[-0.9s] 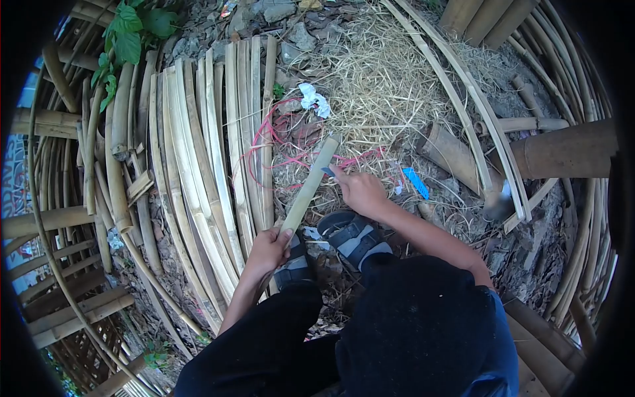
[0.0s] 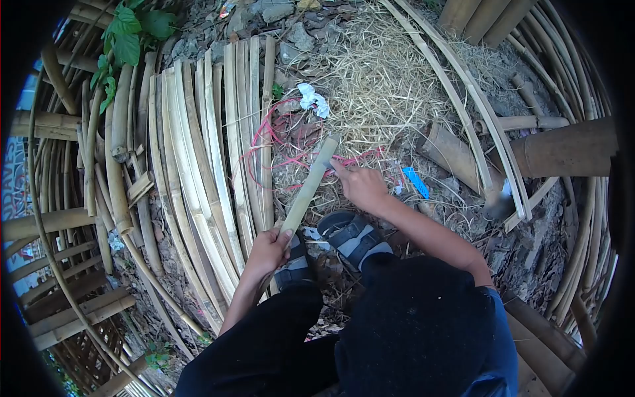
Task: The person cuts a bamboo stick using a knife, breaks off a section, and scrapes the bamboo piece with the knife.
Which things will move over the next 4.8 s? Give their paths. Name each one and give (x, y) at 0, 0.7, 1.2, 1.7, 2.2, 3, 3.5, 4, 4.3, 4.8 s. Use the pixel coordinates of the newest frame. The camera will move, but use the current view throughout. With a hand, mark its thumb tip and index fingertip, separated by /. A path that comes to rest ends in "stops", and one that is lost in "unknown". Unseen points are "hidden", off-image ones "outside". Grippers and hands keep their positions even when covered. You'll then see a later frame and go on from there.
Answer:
small knife: (332, 169) (333, 163) (332, 163) (330, 167) (329, 172) (333, 167) (329, 170) (325, 180) (326, 174) (330, 169)
right hand: (345, 181)/(331, 165) (346, 179)/(333, 161) (345, 179)/(330, 161) (345, 181)/(333, 162) (345, 180)/(333, 163) (347, 187)/(333, 165) (348, 187)/(333, 163) (343, 198)/(326, 175) (344, 193)/(326, 171) (347, 184)/(333, 161)

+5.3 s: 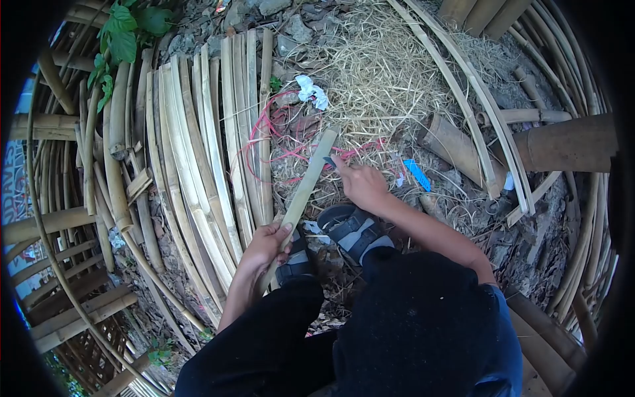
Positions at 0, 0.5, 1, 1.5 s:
flat greenish bamboo strip: (296, 204) (297, 204) (297, 203) (271, 216)
small knife: (332, 164) (332, 168) (326, 180) (336, 173)

